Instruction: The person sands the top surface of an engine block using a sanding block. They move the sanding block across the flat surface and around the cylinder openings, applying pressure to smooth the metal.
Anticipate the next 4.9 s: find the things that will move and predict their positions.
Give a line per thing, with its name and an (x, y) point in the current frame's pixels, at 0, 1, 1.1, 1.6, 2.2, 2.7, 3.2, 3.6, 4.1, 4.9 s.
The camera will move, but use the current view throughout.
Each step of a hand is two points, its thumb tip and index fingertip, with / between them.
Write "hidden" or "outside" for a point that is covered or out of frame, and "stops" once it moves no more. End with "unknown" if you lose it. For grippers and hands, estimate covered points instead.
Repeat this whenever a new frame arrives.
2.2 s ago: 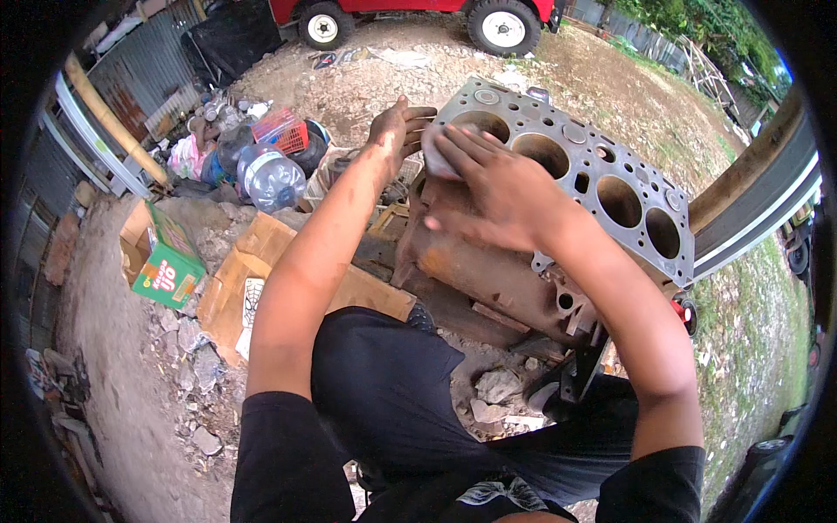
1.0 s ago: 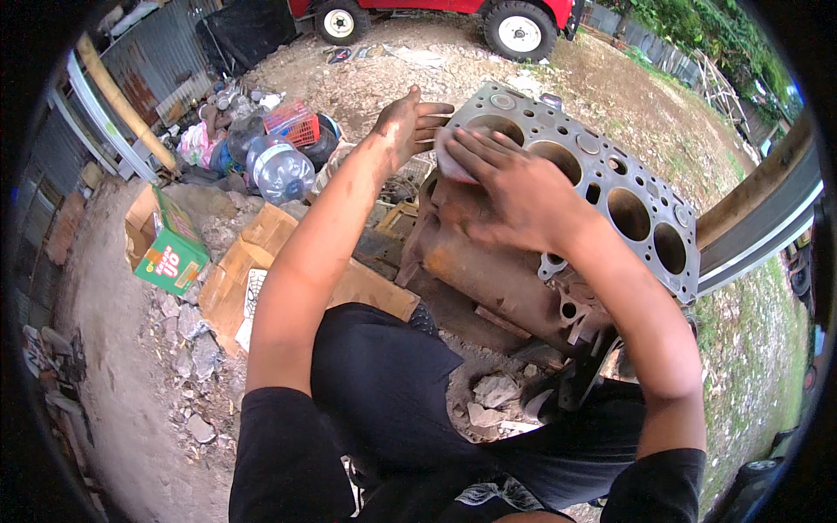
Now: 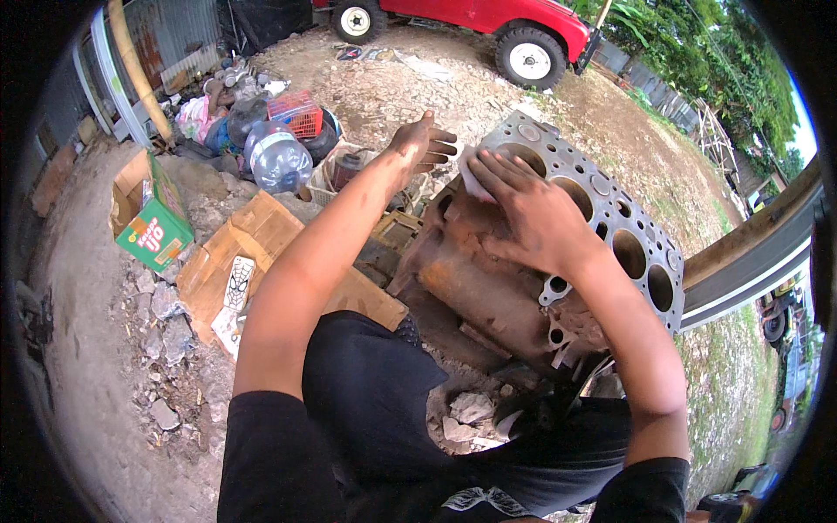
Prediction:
reddish sandpaper piece: (475, 174) (452, 161) (468, 179) (452, 151) (444, 154) (452, 214) (489, 243) (572, 223) (607, 225) (520, 198)
left hand: (431, 111)/(457, 139) (425, 129)/(445, 151) (428, 139)/(438, 162) (433, 127)/(444, 139) (439, 112)/(456, 132) (433, 124)/(449, 140) (474, 149)/(465, 149) (476, 135)/(475, 149) (475, 136)/(463, 135) (471, 125)/(482, 126)
right hand: (484, 236)/(482, 155) (453, 206)/(461, 141) (476, 217)/(477, 159) (456, 200)/(463, 139) (453, 200)/(455, 143) (463, 233)/(452, 189) (500, 277)/(496, 248) (571, 242)/(559, 226) (599, 248)/(598, 220) (537, 226)/(523, 197)

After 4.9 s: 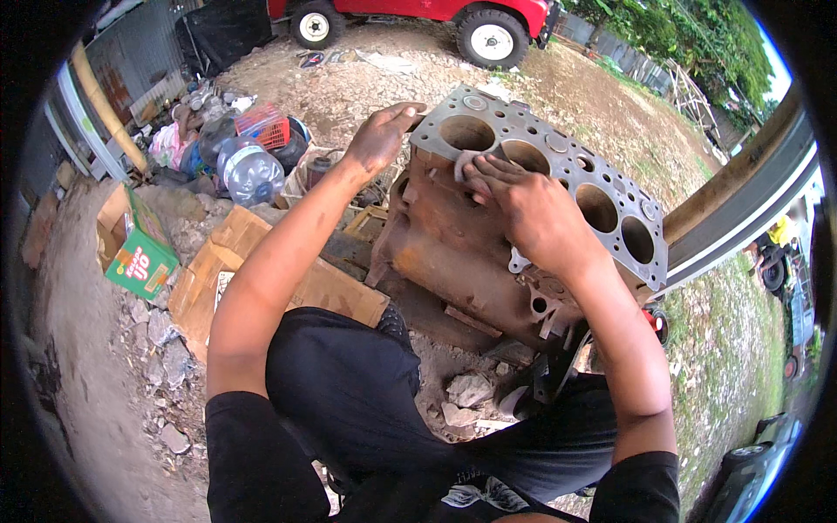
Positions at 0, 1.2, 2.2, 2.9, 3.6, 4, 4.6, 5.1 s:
reddish sandpaper piece: (468, 167) (471, 161) (631, 216) (542, 194) (555, 212) (555, 207) (576, 177) (587, 179)
left hand: (416, 107)/(429, 106) (417, 152)/(404, 140) (558, 204)/(571, 182) (534, 177)/(541, 159) (559, 281)/(556, 187) (566, 270)/(544, 179) (585, 213)/(568, 155) (600, 206)/(585, 159)
right hand: (490, 192)/(472, 166) (478, 187)/(483, 177) (624, 255)/(624, 227) (614, 286)/(630, 242) (638, 265)/(646, 232) (649, 257)/(655, 224) (674, 231)/(672, 208) (675, 233)/(672, 209)

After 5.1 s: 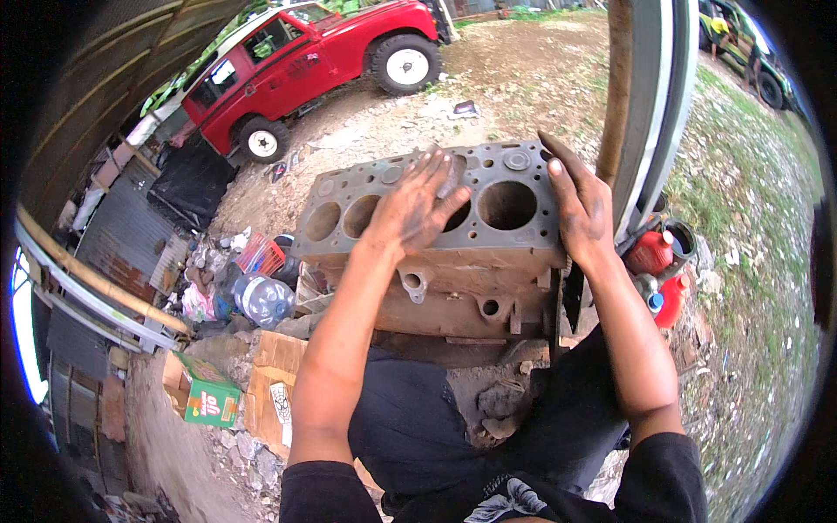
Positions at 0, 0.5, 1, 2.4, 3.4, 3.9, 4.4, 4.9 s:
reddish sandpaper piece: (449, 175) (468, 177) (470, 151) (484, 230) (502, 231) (479, 260) (470, 191) (473, 202)
left hand: (468, 194)/(444, 156) (481, 187)/(462, 156) (480, 163)/(467, 137) (501, 275)/(483, 211) (510, 279)/(494, 213) (458, 282)/(462, 244) (463, 210)/(470, 188) (467, 217)/(462, 193)
right hand: (552, 162)/(547, 136) (579, 147)/(567, 131) (564, 139)/(551, 125) (561, 132)/(542, 116) (588, 155)/(581, 136) (571, 157)/(565, 133) (490, 226)/(499, 159) (487, 228)/(488, 178)

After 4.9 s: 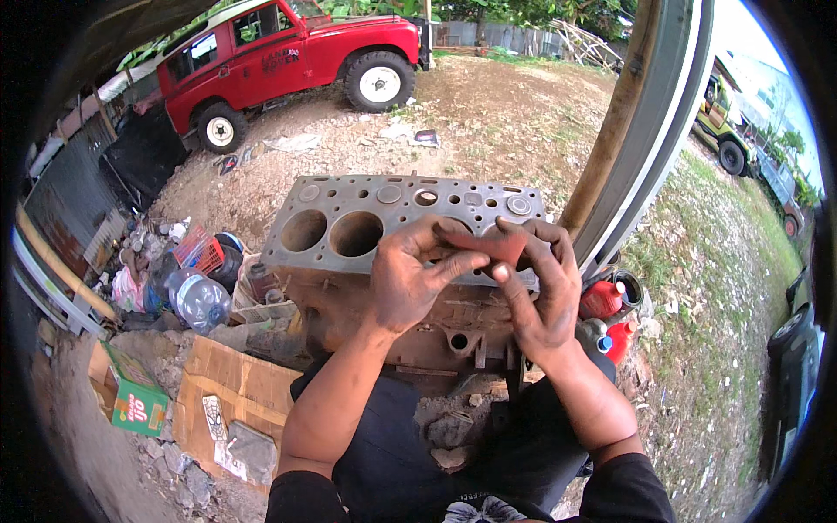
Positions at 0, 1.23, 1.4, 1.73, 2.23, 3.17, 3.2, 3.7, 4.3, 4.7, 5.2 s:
reddish sandpaper piece: (487, 245) (492, 234) (491, 232) (488, 237) (478, 240) (518, 242) (518, 243) (513, 188) (471, 183) (474, 195) (468, 192)
left hand: (478, 258)/(474, 233) (475, 242)/(466, 224) (471, 238)/(465, 223) (470, 234)/(462, 211) (474, 240)/(458, 217) (493, 270)/(499, 241) (495, 272)/(499, 241) (469, 234)/(450, 204) (387, 270)/(379, 250) (390, 275)/(381, 256) (371, 265)/(365, 244)
right hand: (498, 272)/(508, 225) (502, 249)/(515, 230) (499, 252)/(512, 233) (490, 264)/(491, 243) (484, 257)/(486, 225) (530, 234)/(524, 204) (540, 229)/(531, 198) (509, 181)/(525, 142) (469, 180)/(467, 152) (459, 198)/(456, 185) (464, 194)/(464, 186)

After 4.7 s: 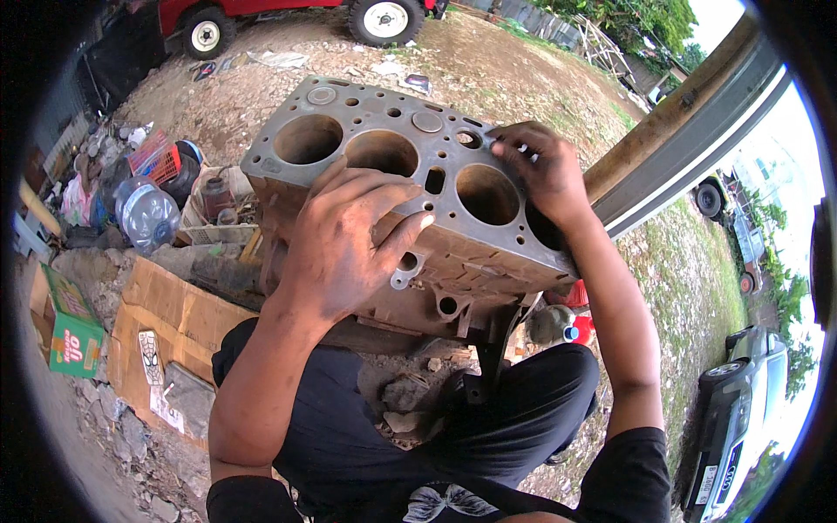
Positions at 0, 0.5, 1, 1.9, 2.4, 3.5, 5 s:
left hand: (416, 217)/(409, 190) (398, 199)/(392, 170) (403, 211)/(399, 185) (437, 213)/(437, 176) (451, 213)/(442, 159) (449, 242)/(443, 179) (453, 255)/(445, 178)
right hand: (496, 147)/(495, 133) (501, 145)/(502, 136) (501, 136)/(503, 129) (502, 146)/(501, 137) (509, 135)/(509, 130) stops

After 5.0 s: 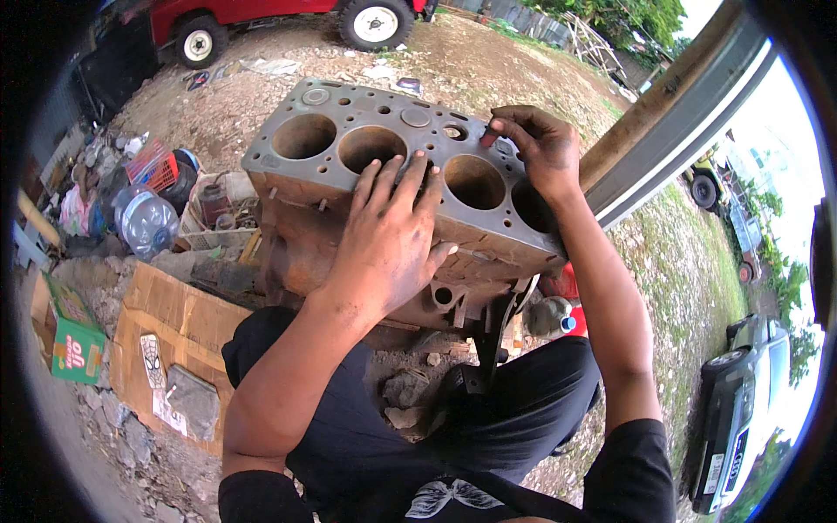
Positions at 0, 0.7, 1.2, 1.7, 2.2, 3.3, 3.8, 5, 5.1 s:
reddish sandpaper piece: (490, 136) (489, 133) (482, 134) (492, 127) (508, 112) (470, 166) (461, 168) (472, 153) (473, 152)
left hand: (444, 239)/(433, 165) (430, 229)/(418, 163) (431, 231)/(420, 163) (431, 233)/(420, 165) (440, 210)/(428, 156) (421, 177)/(412, 168) (428, 185)/(409, 175) (453, 159)/(424, 94) (451, 167)/(439, 121)
right hand: (494, 126)/(494, 117) (492, 126)/(490, 117) (485, 129)/(485, 120) (504, 112)/(506, 102) (528, 104)/(536, 93) (468, 183)/(469, 160) (460, 189)/(458, 154) (472, 178)/(465, 149) (474, 178)/(469, 146)

